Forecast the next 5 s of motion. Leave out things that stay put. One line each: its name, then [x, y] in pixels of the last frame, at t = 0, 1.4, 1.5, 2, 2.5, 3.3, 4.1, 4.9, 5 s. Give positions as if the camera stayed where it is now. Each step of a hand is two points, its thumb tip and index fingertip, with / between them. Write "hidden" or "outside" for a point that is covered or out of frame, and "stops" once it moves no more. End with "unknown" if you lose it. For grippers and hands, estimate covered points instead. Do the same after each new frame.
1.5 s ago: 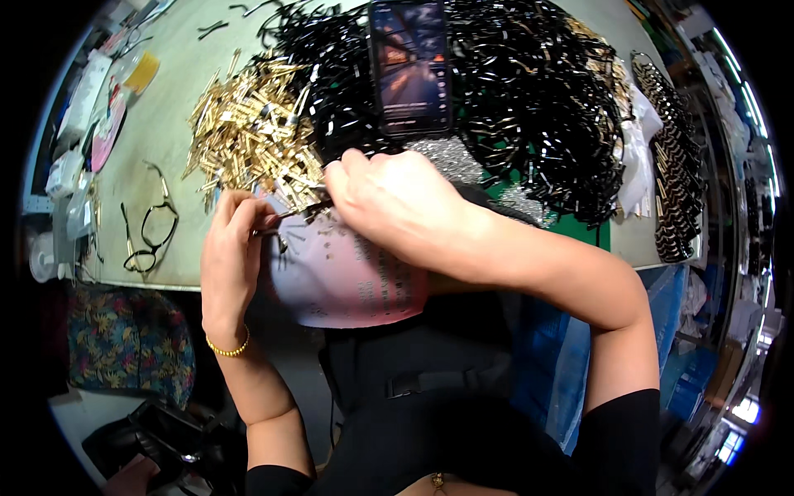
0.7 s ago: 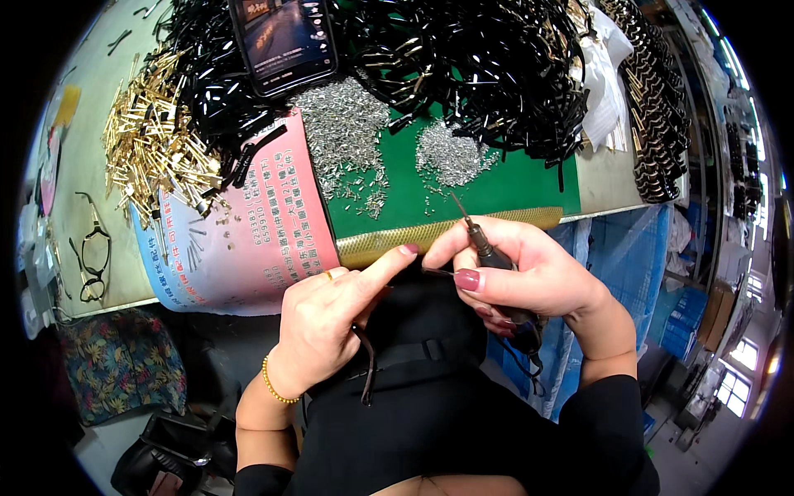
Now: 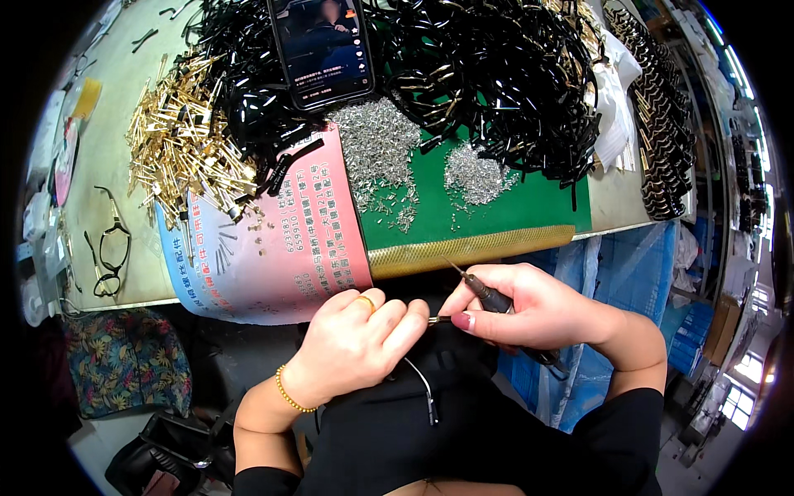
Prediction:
black electric screwdriver: [506, 312] hidden hidden hidden [473, 291] hidden [439, 313] [445, 273] [446, 268]
black and gold temple arm: [417, 374] [366, 292] [358, 308] [315, 301] [324, 283] hidden [280, 317] [200, 227] [202, 197]
black and gold temple arm: [438, 320] [427, 198] [425, 205] [367, 198] [380, 186] hidden [240, 179] [207, 184] [219, 160]
left hand: [404, 326]/[411, 306] [423, 242]/[435, 238] [420, 250]/[432, 243] [364, 244]/[376, 230] [373, 240]/[384, 223] [282, 237]/[287, 217] [280, 226]/[288, 198] [266, 194]/[268, 168] [274, 180]/[274, 156]
right hand: [456, 320]/[451, 316] [501, 243]/[464, 207] [499, 242]/[462, 207] [495, 238]/[459, 202] [427, 255]/[398, 218] [479, 211]/[476, 161] [399, 322]/[398, 309] [471, 250]/[428, 211] [471, 248]/[425, 206]

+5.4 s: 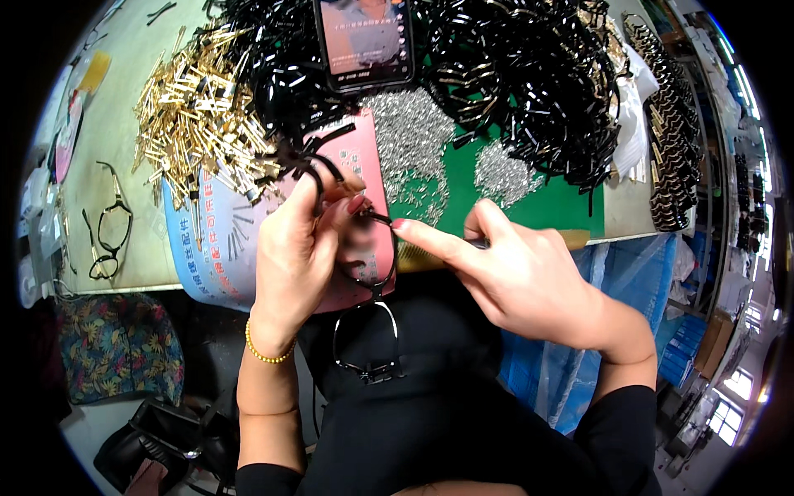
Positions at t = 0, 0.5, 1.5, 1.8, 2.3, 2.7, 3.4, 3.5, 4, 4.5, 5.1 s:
black electric screwdriver: [479, 246] [464, 240] [455, 234] [450, 236] [462, 214] [492, 227] hidden hidden hidden hidden [520, 235]
black eyeglass frame front: [372, 293] [372, 295] [371, 299] [371, 298] [357, 232] [341, 215] [341, 215] [338, 176] stops
black and gold temple arm: [313, 180] [321, 188] [335, 193] [344, 194] [293, 134] [178, 194] [345, 350] [332, 335] [307, 327] [297, 289] [309, 329]
black and gold temple arm: [330, 166] [339, 175] [345, 167] [353, 158] [311, 102] [292, 80] [292, 80] [247, 71] [250, 67] [254, 79] [247, 81]
left hand: [341, 202]/[348, 183] [348, 212]/[358, 198] [362, 217]/[362, 211] [366, 213]/[371, 204] [329, 153]/[335, 127] [202, 225]/[216, 187] [366, 299]/[351, 305] [360, 280]/[349, 280] [345, 266]/[344, 267] [339, 274]/[335, 267] [346, 271]/[338, 264]
right hand: [474, 265]/[413, 224] [460, 261]/[400, 230] [452, 252]/[395, 223] [437, 248]/[397, 217] [474, 229]/[441, 196] [489, 245]/[447, 208] [458, 277]/[401, 237] [448, 281]/[388, 243] [446, 275]/[391, 241] [441, 277]/[396, 246] [406, 263]/[385, 235]

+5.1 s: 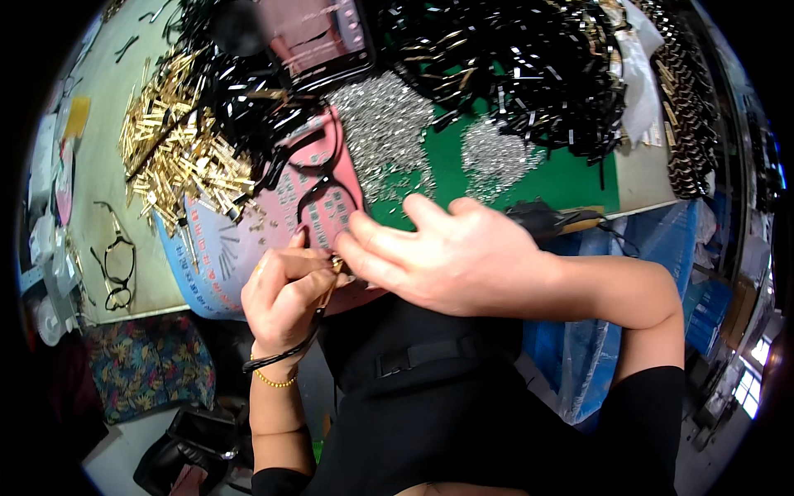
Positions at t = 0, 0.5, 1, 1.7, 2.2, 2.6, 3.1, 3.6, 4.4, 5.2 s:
black electric screwdriver: [521, 221] [541, 219] hidden hidden [660, 189] [618, 246] [560, 262] [544, 249] [544, 236] [541, 245]
black eyeglass frame front: [323, 176] [324, 172] hidden hidden hidden hidden [100, 268] stops
black and gold temple arm: [305, 340] [301, 309] hidden hidden hidden hidden [79, 263] stops
black and gold temple arm: [205, 104] [215, 107] hidden hidden hidden hidden [95, 208] stops
black plastic temple tip: hidden hidden hidden hidden [642, 69] [611, 199] [546, 216] [530, 210] [523, 210] [527, 219]
gold metal temple piece: hidden hidden hidden hidden hidden [122, 193] [248, 181] [292, 206] [253, 175] [292, 231]
left hand: [340, 274]/[327, 270] [337, 258]/[324, 251] [151, 242]/[154, 247] [117, 233]/[116, 244] [149, 217]/[140, 207] [120, 198]/[121, 192] [229, 159]/[231, 138] [279, 218]/[268, 199] [245, 194]/[241, 168] [278, 255]/[280, 222]
right hand: [398, 261]/[372, 235] [432, 223]/[409, 197] [542, 79]/[547, 68] [580, 85]/[575, 68] [644, 93]/[627, 81] [590, 201]/[599, 193] [522, 216]/[531, 211] [508, 212]/[518, 208] [504, 216]/[505, 211] [499, 223]/[509, 215]

